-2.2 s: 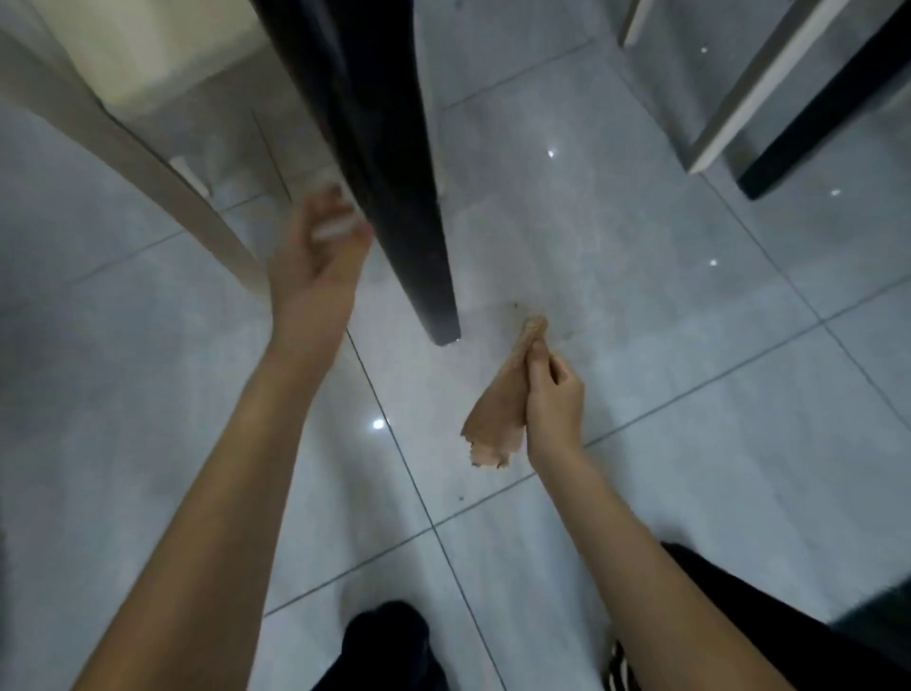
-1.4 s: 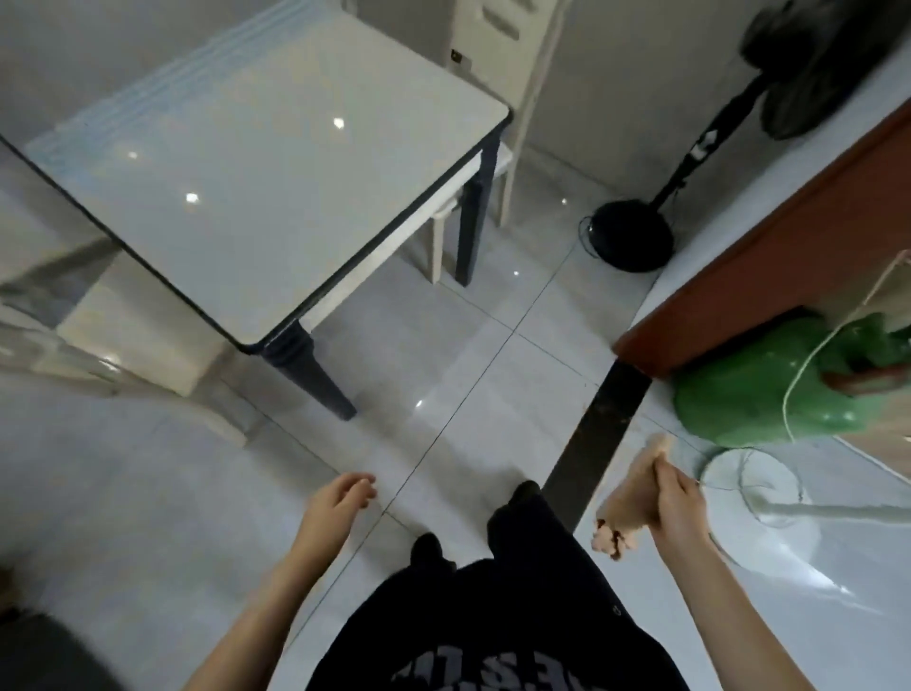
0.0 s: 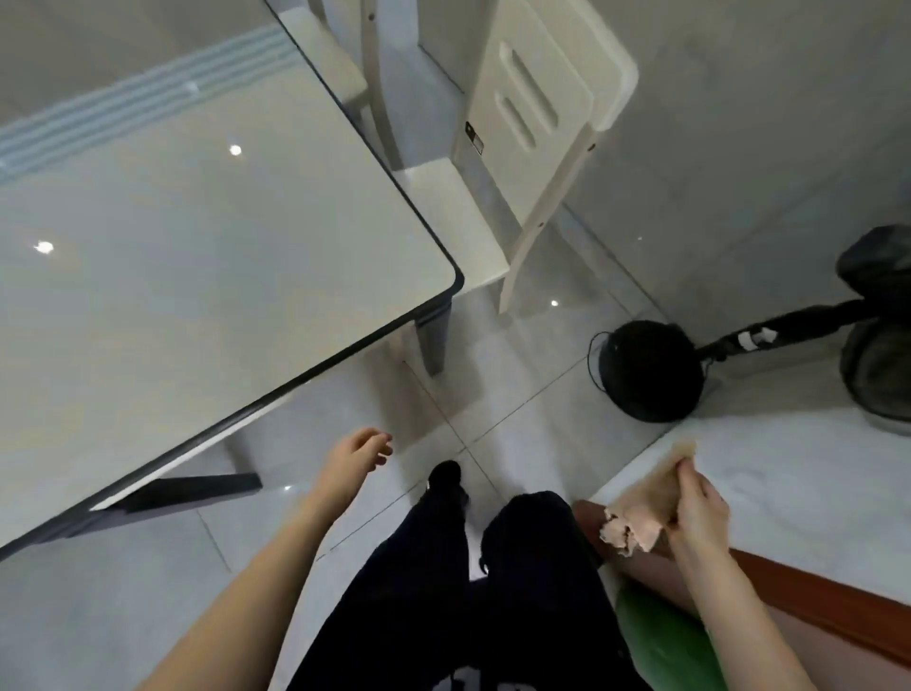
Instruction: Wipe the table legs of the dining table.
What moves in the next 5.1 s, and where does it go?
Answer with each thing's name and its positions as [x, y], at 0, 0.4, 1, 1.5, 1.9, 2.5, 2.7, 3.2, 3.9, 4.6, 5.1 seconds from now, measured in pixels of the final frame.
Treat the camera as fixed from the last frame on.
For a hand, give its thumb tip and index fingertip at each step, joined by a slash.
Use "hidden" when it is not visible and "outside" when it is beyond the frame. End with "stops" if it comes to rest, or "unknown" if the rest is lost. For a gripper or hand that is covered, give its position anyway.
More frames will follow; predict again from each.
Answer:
tan cleaning cloth: [646, 506] [540, 353] [461, 320] [451, 323] [432, 331] [429, 331] [436, 342] [440, 346] [425, 369] [433, 349] [434, 353]
left hand: [385, 437]/[396, 445] [425, 377]/[416, 373] [439, 332]/[426, 312] [427, 335]/[423, 312] [427, 332]/[424, 313] [426, 331]/[424, 311] [426, 331]/[423, 311] [424, 325]/[423, 312] [431, 333]/[423, 312] [430, 330]/[422, 311] [437, 332]/[420, 310]
right hand: [683, 456]/[671, 460] [546, 311]/[539, 324] [469, 296]/[461, 301] [457, 306]/[457, 304] [438, 322]/[434, 320] [435, 322]/[430, 320] [441, 331]/[437, 331] [448, 331]/[444, 339] [444, 354]/[438, 359] [444, 339]/[441, 343] [444, 341]/[443, 345]

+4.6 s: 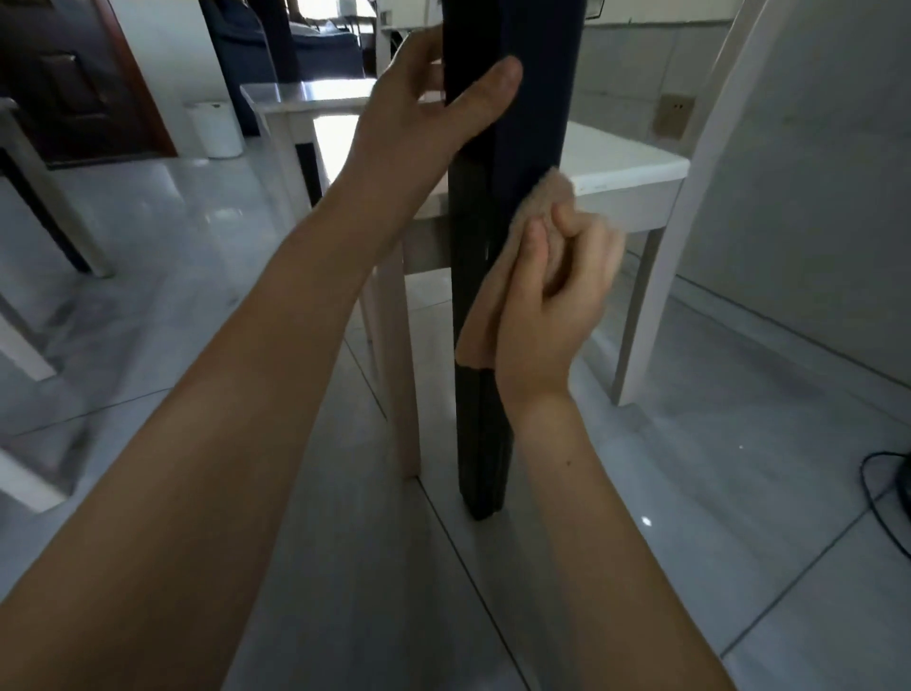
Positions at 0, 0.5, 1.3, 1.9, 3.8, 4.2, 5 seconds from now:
tan cleaning cloth: [503, 281] [503, 311] [472, 498] [469, 485] hidden [483, 469] hidden
left hand: [508, 73]/[483, 49] [528, 157]/[472, 106] [510, 181]/[473, 137] [514, 177]/[477, 132] [491, 129]/[491, 108] [474, 140]/[467, 127] unknown
right hand: [545, 233]/[534, 245] [542, 259]/[538, 270] [522, 455]/[515, 453] [507, 454]/[508, 447] unknown

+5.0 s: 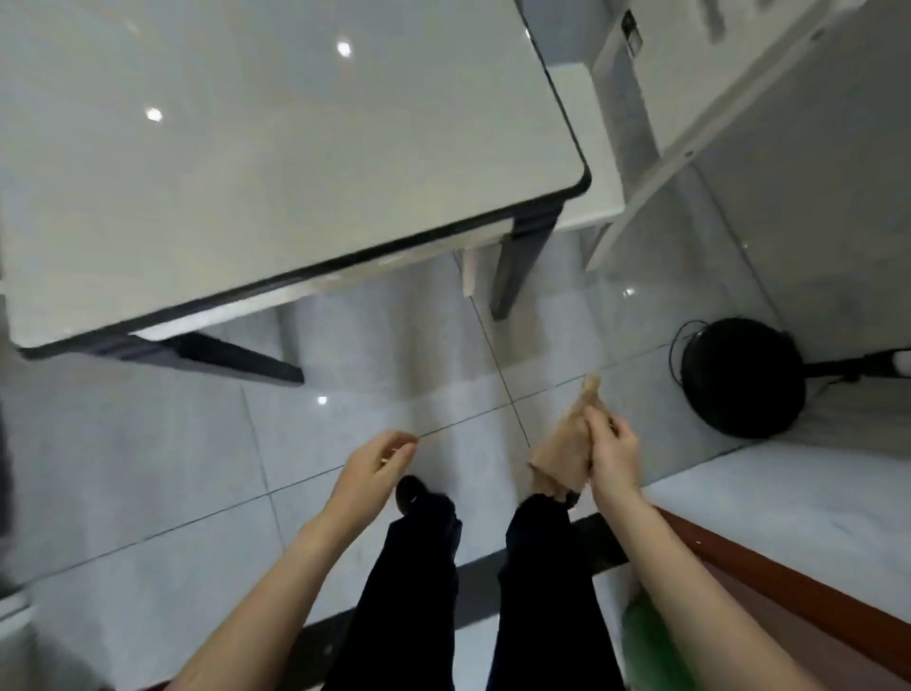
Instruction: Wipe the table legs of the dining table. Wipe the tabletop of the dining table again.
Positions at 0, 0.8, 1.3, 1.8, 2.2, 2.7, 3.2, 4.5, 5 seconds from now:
tan cleaning cloth: [564, 450] [354, 534] [109, 607] outside outside outside outside outside outside
left hand: [414, 450]/[424, 450] outside outside outside outside outside outside outside outside
right hand: [587, 410]/[581, 413] [306, 492]/[312, 490] [46, 594]/[52, 583] outside outside outside outside outside outside

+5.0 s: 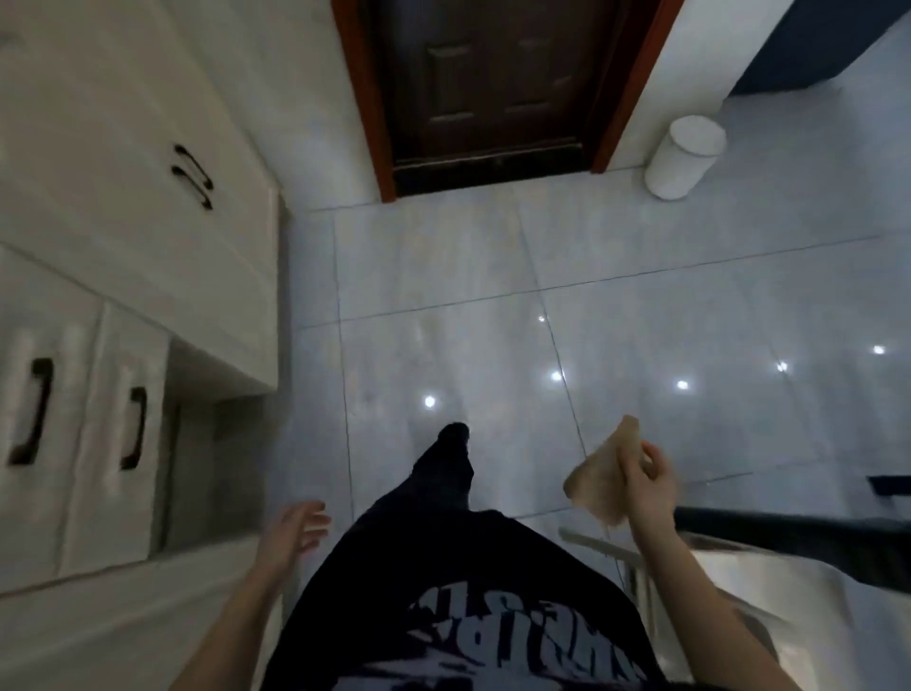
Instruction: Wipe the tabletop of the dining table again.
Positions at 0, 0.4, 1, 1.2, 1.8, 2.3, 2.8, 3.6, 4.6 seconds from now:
tan cleaning cloth: [602, 479] [660, 442] [796, 345] [845, 340] outside outside outside outside outside
left hand: [312, 509]/[328, 511] [447, 282]/[450, 292] [624, 205]/[624, 215] [680, 184]/[676, 195] outside outside outside outside outside
right hand: [624, 448]/[626, 446] [700, 423]/[701, 429] [847, 338]/[845, 350] [905, 337]/[895, 351] outside outside outside outside outside

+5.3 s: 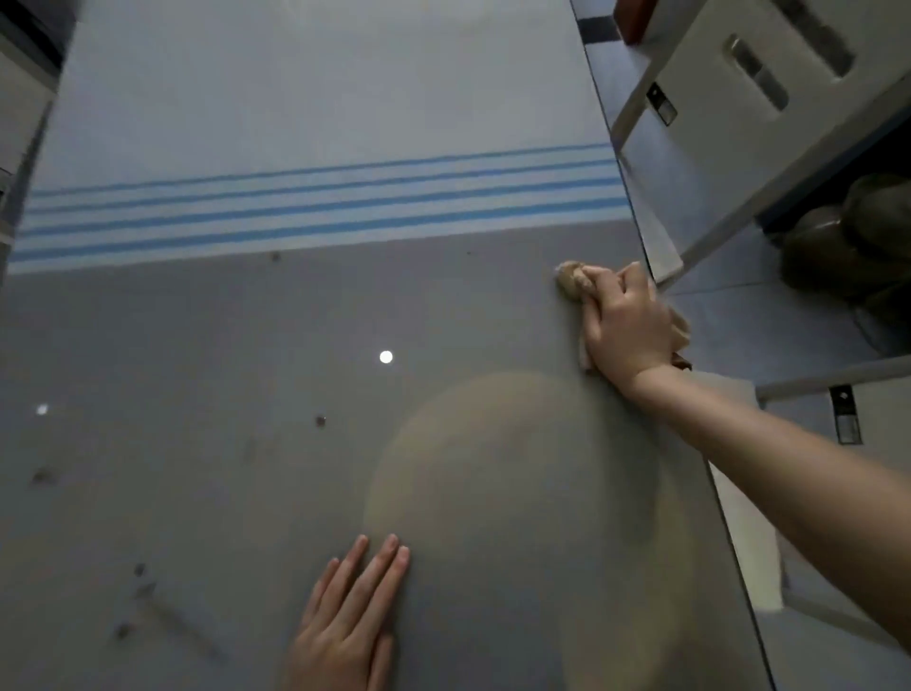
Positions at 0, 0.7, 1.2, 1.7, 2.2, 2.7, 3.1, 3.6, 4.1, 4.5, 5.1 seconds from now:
tan cleaning cloth: [612, 311] [588, 309] [541, 608] [612, 303] [470, 326] [399, 278] [220, 368] [364, 283] [523, 402] [476, 647] outside
left hand: [380, 622]/[403, 553] [380, 618]/[399, 545] [379, 624]/[398, 544] [386, 619]/[404, 542] [391, 625]/[400, 544] [377, 591]/[401, 548] [393, 618]/[401, 550] [388, 618]/[397, 545] [381, 615]/[392, 542] [360, 640]/[378, 559] outside
right hand: [589, 295]/[591, 273] [564, 293]/[561, 267] [515, 616]/[486, 584] [591, 279]/[600, 261] [438, 317]/[437, 298] [365, 268]/[364, 247] [186, 373]/[175, 360] [335, 273]/[338, 254] [497, 390]/[490, 359] [446, 646]/[437, 602] outside

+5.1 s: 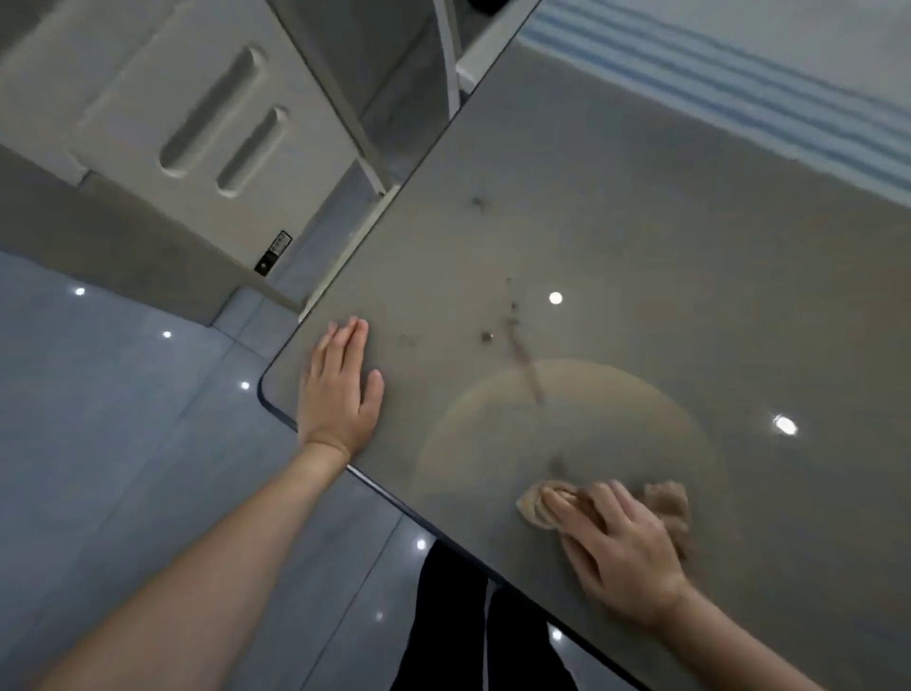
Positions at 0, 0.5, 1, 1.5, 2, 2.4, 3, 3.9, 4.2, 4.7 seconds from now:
tan cleaning cloth: [598, 513] [540, 295] [672, 169] [600, 265] [442, 266] [525, 211] [623, 296] [454, 318] [445, 380] [450, 408]
right hand: [565, 517]/[550, 482] [517, 287]/[516, 265] [655, 143]/[673, 142] [586, 256]/[575, 234] [417, 268]/[409, 248] [494, 199]/[499, 183] [607, 270]/[613, 249] [430, 308]/[436, 286] [425, 364]/[424, 341] [430, 392]/[434, 368]

